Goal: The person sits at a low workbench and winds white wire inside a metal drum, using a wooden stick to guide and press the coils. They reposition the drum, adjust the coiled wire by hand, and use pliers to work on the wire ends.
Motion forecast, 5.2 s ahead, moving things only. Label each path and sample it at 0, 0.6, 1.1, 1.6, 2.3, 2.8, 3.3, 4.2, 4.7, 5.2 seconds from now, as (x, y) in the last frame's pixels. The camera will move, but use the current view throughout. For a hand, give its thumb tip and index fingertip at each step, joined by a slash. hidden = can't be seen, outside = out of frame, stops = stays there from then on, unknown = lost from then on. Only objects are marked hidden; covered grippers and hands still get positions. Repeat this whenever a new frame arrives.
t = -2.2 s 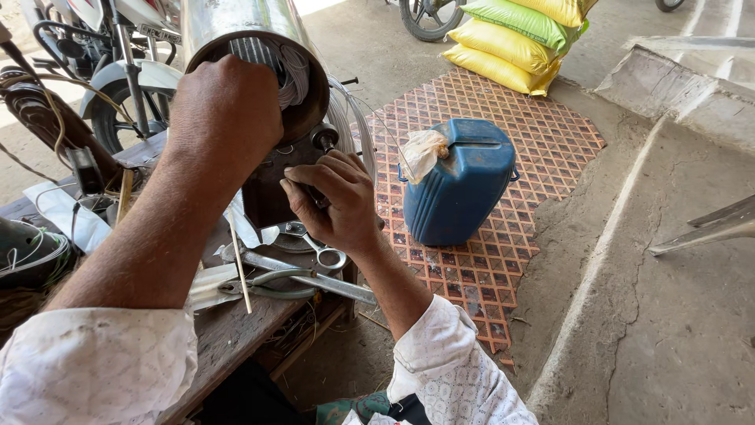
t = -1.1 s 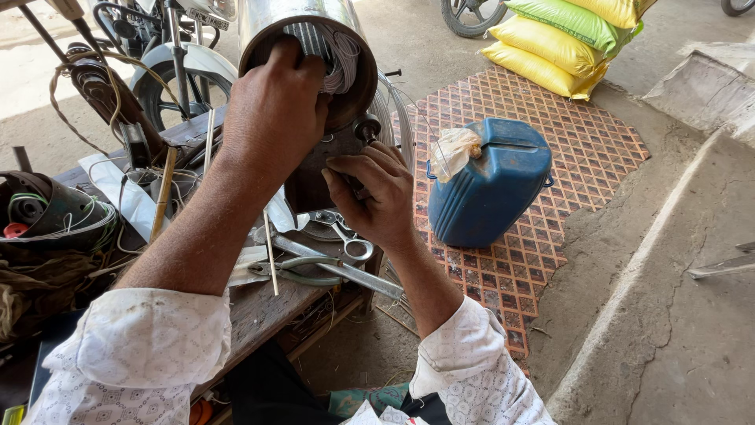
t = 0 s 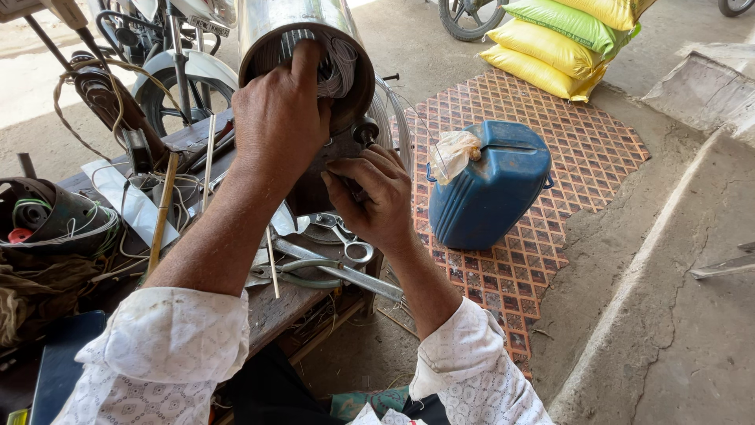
coiled white winding wire: (337, 71) (339, 71) (337, 71) (340, 69) (337, 71) (339, 70) (340, 71) (340, 69) (339, 71) (312, 85)
left hand: (322, 100)/(308, 55) (317, 90)/(308, 45) (334, 100)/(317, 56) (322, 108)/(325, 86) (331, 99)/(312, 59) (327, 102)/(311, 84) (332, 105)/(319, 78) (334, 93)/(319, 79) (316, 70)/(310, 67) (298, 133)/(299, 122)

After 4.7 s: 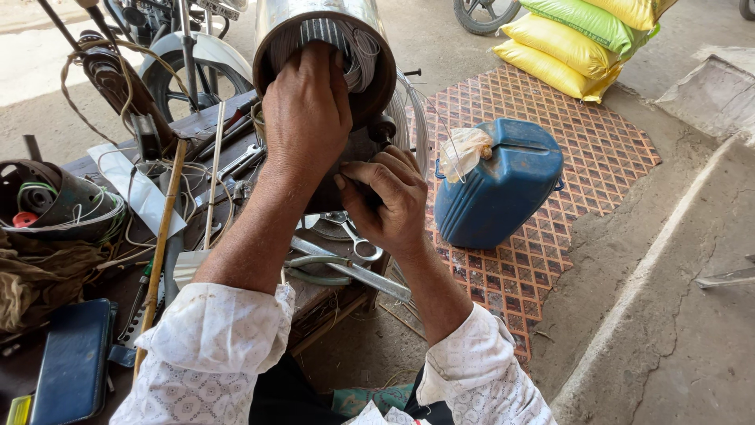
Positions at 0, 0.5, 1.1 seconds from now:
coiled white winding wire: (360, 65) (335, 80) (338, 77)
left hand: (336, 63)/(330, 59) (317, 130)/(319, 119) (197, 167)/(191, 165)

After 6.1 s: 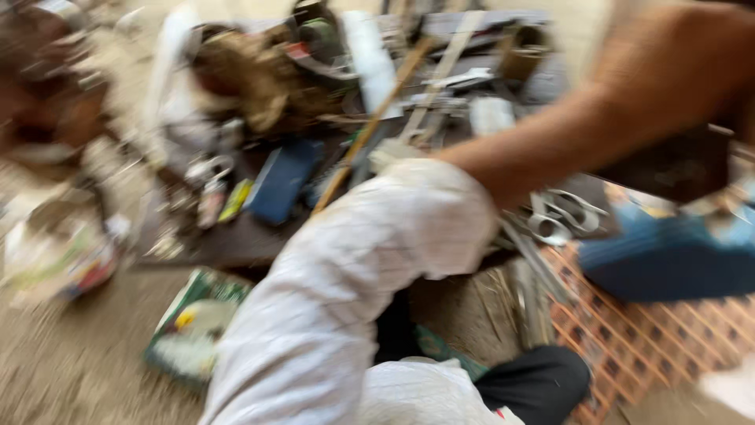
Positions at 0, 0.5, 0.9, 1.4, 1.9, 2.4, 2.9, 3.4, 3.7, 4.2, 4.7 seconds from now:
cylindrical metal drum (motor stator): hidden (744, 38) (753, 31) outside outside outside outside stops
long yellow-brown wooden stick: (372, 124) (372, 124) (372, 124) (372, 124) (372, 124) (372, 124) (372, 124) (372, 124) (357, 150) (361, 140) (480, 205)

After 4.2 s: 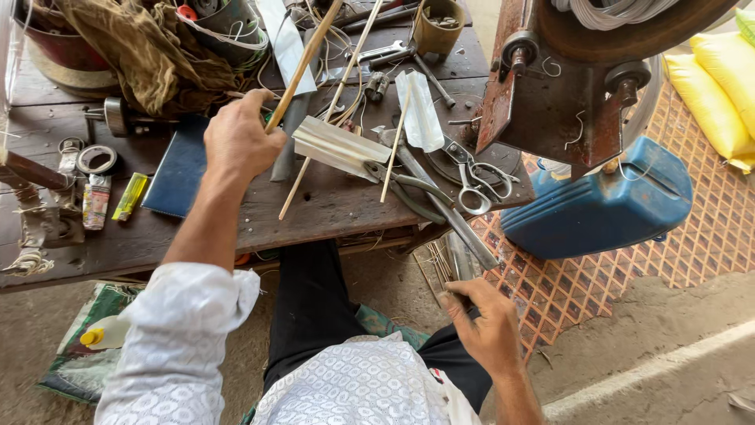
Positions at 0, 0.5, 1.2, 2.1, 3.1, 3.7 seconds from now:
cylindrical metal drum (motor stator): (625, 24) (625, 24) outside outside outside outside
long yellow-brown wooden stick: (277, 116) (407, 175) outside outside outside (680, 342)
left hand: (281, 130)/(273, 95) (374, 241)/(385, 190) (567, 25)/outside outside (580, 64)/outside outside
right hand: (444, 295)/(449, 287) (470, 229)/(503, 215) outside outside outside/(721, 143) outside/(693, 323)

